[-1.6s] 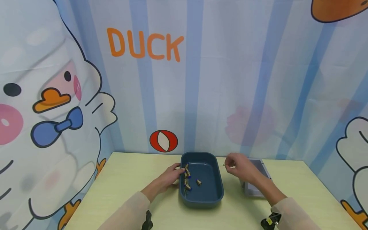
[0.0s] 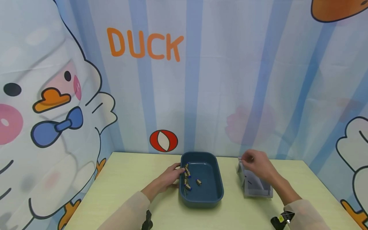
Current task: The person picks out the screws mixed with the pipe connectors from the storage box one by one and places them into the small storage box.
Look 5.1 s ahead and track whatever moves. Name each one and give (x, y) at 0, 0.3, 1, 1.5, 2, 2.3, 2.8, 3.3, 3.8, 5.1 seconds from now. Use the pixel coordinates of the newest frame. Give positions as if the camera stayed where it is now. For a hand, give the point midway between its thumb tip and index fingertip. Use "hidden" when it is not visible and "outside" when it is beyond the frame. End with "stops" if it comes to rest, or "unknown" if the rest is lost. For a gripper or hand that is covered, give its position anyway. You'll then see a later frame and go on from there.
small dark screw: (240, 160) (245, 160) (248, 162) (249, 165) (248, 169) (247, 169) hidden hidden hidden hidden
right hand: (237, 157) (240, 157) (243, 159) (243, 161) (243, 164) (242, 165) (242, 166) (240, 163) (229, 160) (197, 160)

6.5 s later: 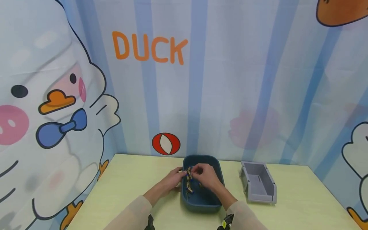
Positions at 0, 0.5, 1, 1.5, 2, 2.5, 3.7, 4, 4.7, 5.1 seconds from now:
small dark screw: hidden hidden hidden hidden hidden hidden (194, 178) (200, 175) (208, 175) (209, 172)
right hand: (191, 169) (191, 172) (190, 176) (190, 178) (191, 178) (192, 178) (194, 171) (199, 170) (207, 169) (208, 167)

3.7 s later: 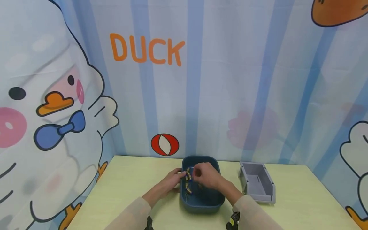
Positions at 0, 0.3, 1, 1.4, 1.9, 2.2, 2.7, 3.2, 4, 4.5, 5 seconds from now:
small dark screw: (193, 178) (199, 176) (206, 175) (208, 173) (214, 170) (217, 170) (222, 168) (229, 167) (239, 165) (244, 165) (248, 166)
right hand: (193, 172) (198, 170) (206, 170) (206, 168) (212, 165) (214, 165) (221, 165) (227, 163) (235, 162) (239, 162) (243, 162)

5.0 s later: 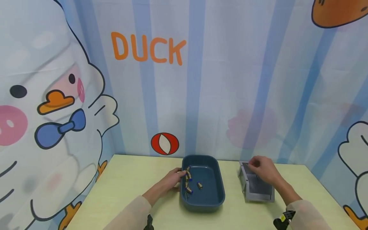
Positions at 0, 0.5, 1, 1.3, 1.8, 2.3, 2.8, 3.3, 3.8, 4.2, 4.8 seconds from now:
right hand: (243, 162) (243, 164) (243, 165) (242, 164) (236, 160) (224, 159) (214, 159) (206, 161) (201, 161) (197, 162) (191, 164)

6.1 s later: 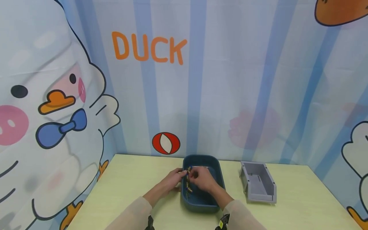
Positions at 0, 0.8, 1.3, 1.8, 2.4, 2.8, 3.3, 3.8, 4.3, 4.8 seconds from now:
small dark screw: hidden hidden hidden hidden hidden hidden (193, 179) (199, 176) (204, 173) (208, 170)
right hand: (189, 174) (190, 178) (190, 179) (190, 179) (191, 178) (191, 176) (193, 173) (199, 170) (204, 169) (208, 166)

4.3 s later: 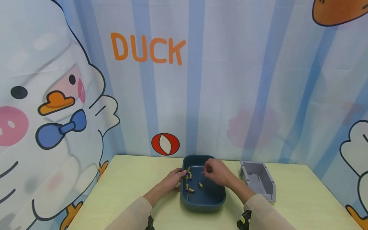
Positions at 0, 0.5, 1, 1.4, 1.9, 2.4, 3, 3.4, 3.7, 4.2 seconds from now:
small dark screw: (204, 172) (208, 170) (211, 169) (217, 167) (225, 166) (232, 164) (240, 162) (246, 162) (249, 163) (251, 164)
right hand: (203, 168) (207, 166) (210, 165) (216, 164) (223, 162) (229, 160) (236, 159) (242, 158) (245, 158) (246, 160)

